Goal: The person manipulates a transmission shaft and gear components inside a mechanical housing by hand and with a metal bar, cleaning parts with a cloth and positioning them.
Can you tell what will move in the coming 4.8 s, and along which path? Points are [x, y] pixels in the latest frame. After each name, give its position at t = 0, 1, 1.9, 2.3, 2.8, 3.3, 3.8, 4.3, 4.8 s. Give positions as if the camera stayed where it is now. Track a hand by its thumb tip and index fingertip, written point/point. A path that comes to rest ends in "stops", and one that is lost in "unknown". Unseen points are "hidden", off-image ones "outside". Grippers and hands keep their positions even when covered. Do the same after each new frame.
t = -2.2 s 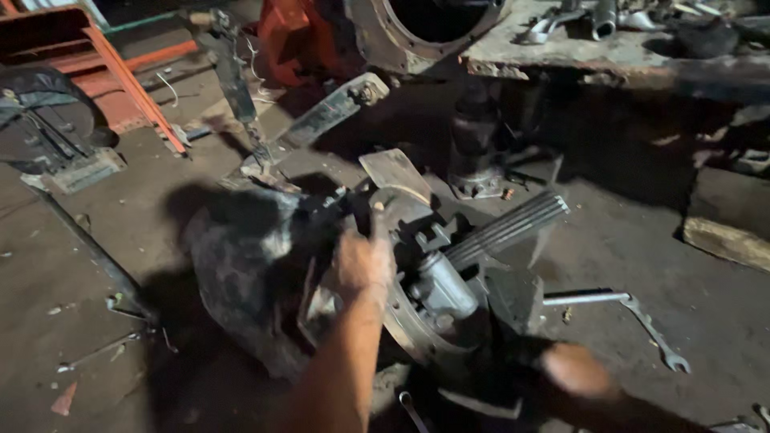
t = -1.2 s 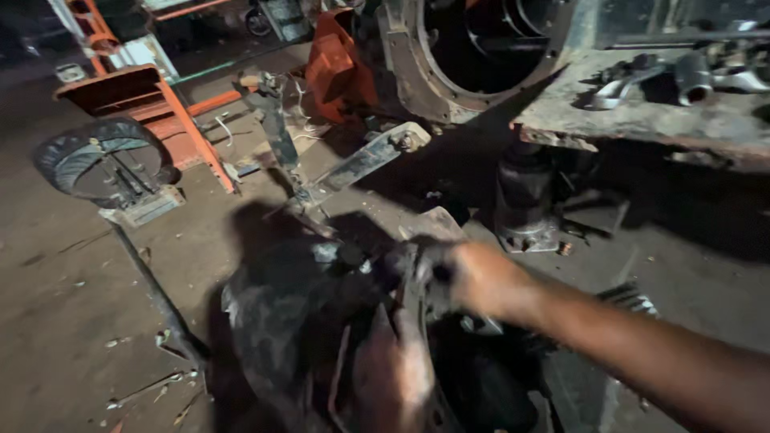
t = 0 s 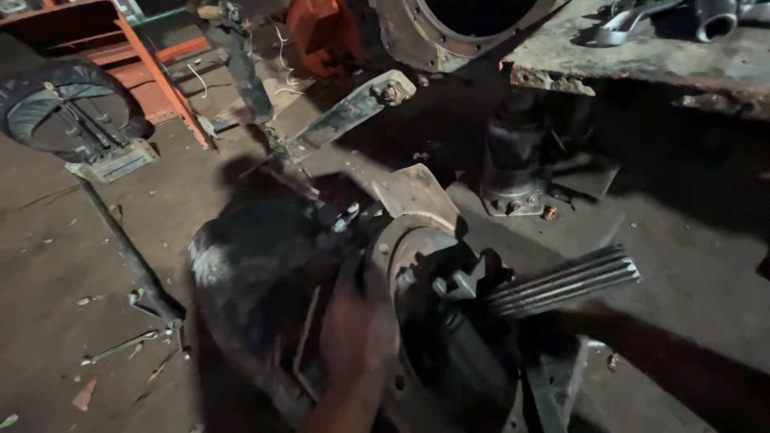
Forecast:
dark greasy cloth: [541, 327] [524, 306] [592, 255] [508, 296] [489, 292] [556, 269] [587, 268] [509, 312] [505, 325]
left hand: [377, 257]/[356, 252] [379, 270]/[355, 274] [377, 277]/[361, 283] [380, 276]/[362, 286] [390, 276]/[365, 285] [400, 277]/[373, 284] [399, 271]/[368, 273] [406, 287]/[362, 277] [406, 279]/[367, 285]
right hand: [525, 299]/[511, 283] [508, 333]/[496, 293] [561, 292]/[626, 309] [532, 322]/[548, 317] [515, 309]/[534, 304] [580, 283]/[599, 282] [573, 302]/[608, 292] [527, 329]/[540, 318] [512, 356]/[512, 301]

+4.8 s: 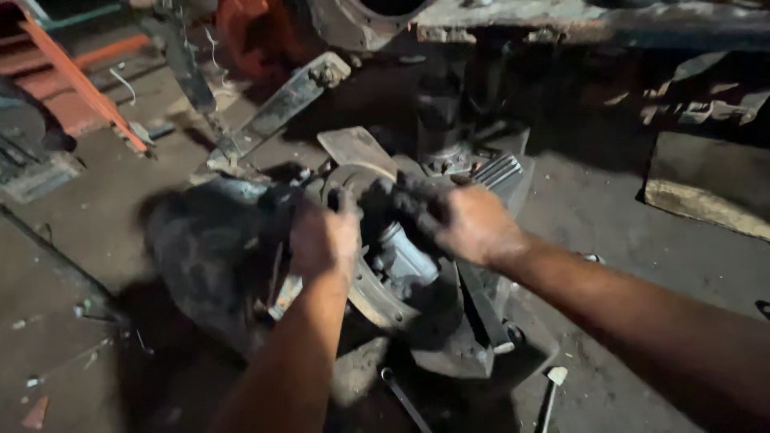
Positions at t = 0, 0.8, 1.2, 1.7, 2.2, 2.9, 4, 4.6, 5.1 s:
dark greasy cloth: [421, 207] [408, 235] [457, 227] [504, 229] [450, 239] [479, 230] [467, 240] [458, 243] [437, 236]
left hand: [349, 189]/[321, 209] [341, 184]/[314, 180] [345, 184]/[312, 180] [340, 188]/[309, 181] [338, 189]/[310, 181] [341, 189]/[312, 183] [341, 187]/[313, 180] [342, 189]/[312, 190] [341, 184]/[311, 181]
right hand: [427, 223]/[425, 192] [438, 263]/[438, 218] [466, 243]/[462, 214] [498, 221]/[487, 217] [436, 249]/[459, 223] [461, 217]/[486, 211] [466, 222]/[469, 233] [453, 231]/[459, 230] [438, 239]/[440, 223]

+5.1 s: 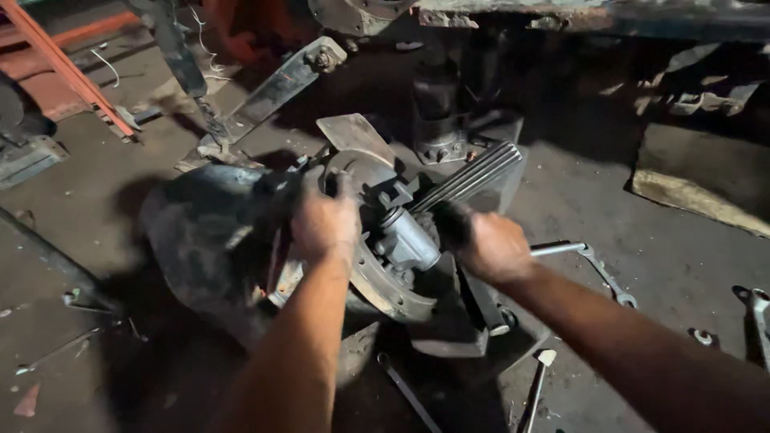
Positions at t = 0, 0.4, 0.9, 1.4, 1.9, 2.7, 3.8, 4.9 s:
dark greasy cloth: [445, 226] [395, 225] [401, 205] [390, 283] [411, 285] [371, 224] [378, 187] [350, 220]
left hand: [350, 173]/[318, 170] [346, 175]/[320, 171] [343, 176]/[321, 173] [337, 176]/[317, 176] [333, 179]/[315, 183] [329, 179]/[314, 191] [352, 196]/[323, 192] [353, 213]/[346, 192]
right hand: [446, 229]/[448, 213] [385, 227]/[388, 196] [405, 222]/[402, 202] [399, 304]/[406, 258] [419, 260]/[414, 249] [378, 237]/[384, 209] [419, 180]/[399, 171] [471, 207]/[470, 180]

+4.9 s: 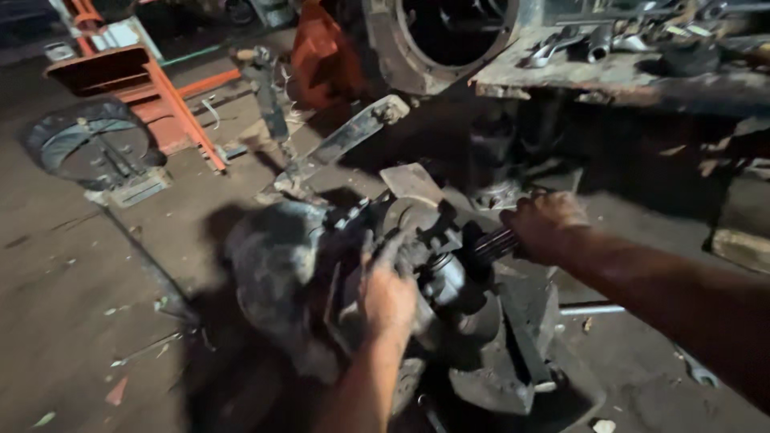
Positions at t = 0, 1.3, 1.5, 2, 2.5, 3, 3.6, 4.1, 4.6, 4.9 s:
dark greasy cloth: [403, 255] [365, 196] [373, 227] [404, 260] [415, 260] [391, 287] [394, 287] [376, 253] [467, 344] [392, 257]
left hand: [406, 249]/[401, 229] [395, 222]/[392, 214] [394, 245]/[389, 224] [402, 265]/[408, 255] [418, 262]/[423, 251] [427, 296]/[432, 285] [432, 303]/[435, 286] [380, 252]/[378, 255] [459, 321]/[458, 316] [408, 242]/[408, 236]

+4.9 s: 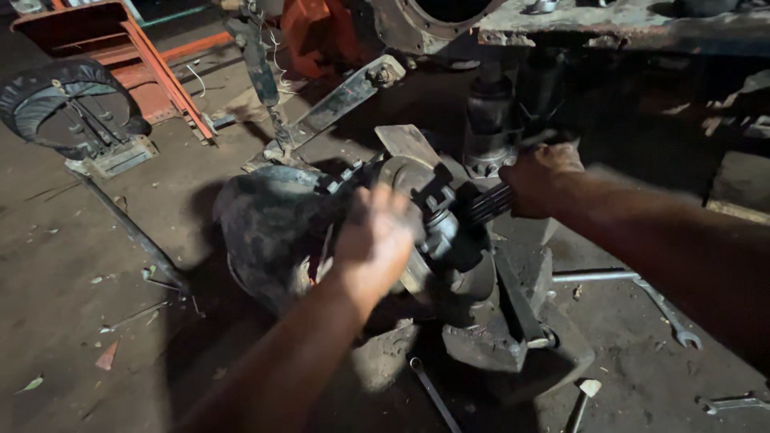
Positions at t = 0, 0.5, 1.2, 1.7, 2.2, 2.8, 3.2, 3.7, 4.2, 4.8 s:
dark greasy cloth: [385, 216] [460, 239] [423, 272] [475, 300] [504, 305] [400, 240] [393, 246] [467, 316] [376, 217] [470, 318]
left hand: [401, 202]/[401, 195] [458, 226]/[461, 207] [440, 290]/[451, 268] [508, 325]/[503, 300] [514, 329]/[506, 315] [404, 252]/[410, 240] [393, 250]/[387, 252] [435, 288]/[447, 295] [370, 225]/[367, 224] [445, 284]/[444, 276]

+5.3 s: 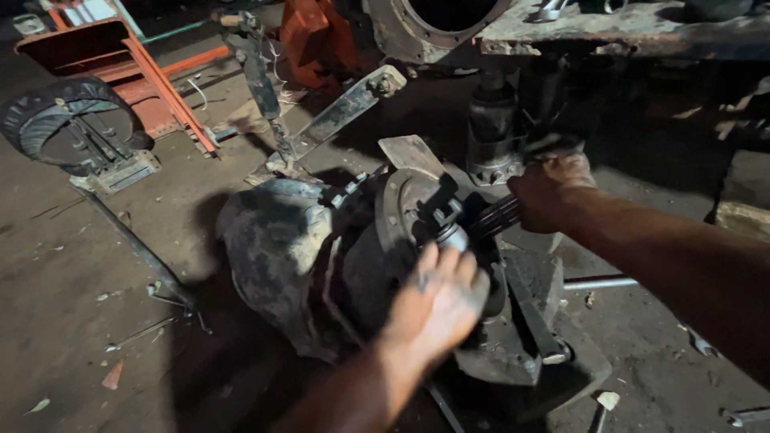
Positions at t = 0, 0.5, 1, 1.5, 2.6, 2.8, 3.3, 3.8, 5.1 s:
dark greasy cloth: [451, 277] [456, 294] [417, 198] [423, 206] hidden hidden hidden [443, 212] [501, 294]
left hand: [402, 239]/[408, 249] [469, 292]/[463, 278] [424, 197]/[409, 178] [421, 198]/[406, 184] [413, 208]/[401, 188] [418, 208]/[396, 181] [417, 209]/[414, 188] [414, 193]/[400, 172] [420, 184]/[395, 186]
right hand: [525, 214]/[528, 200] [528, 210]/[530, 197] [524, 216]/[525, 195] [433, 225]/[434, 183] [511, 166]/[515, 112] [509, 168]/[513, 114] [507, 164]/[514, 109] [448, 240]/[445, 184] [531, 266]/[526, 229]

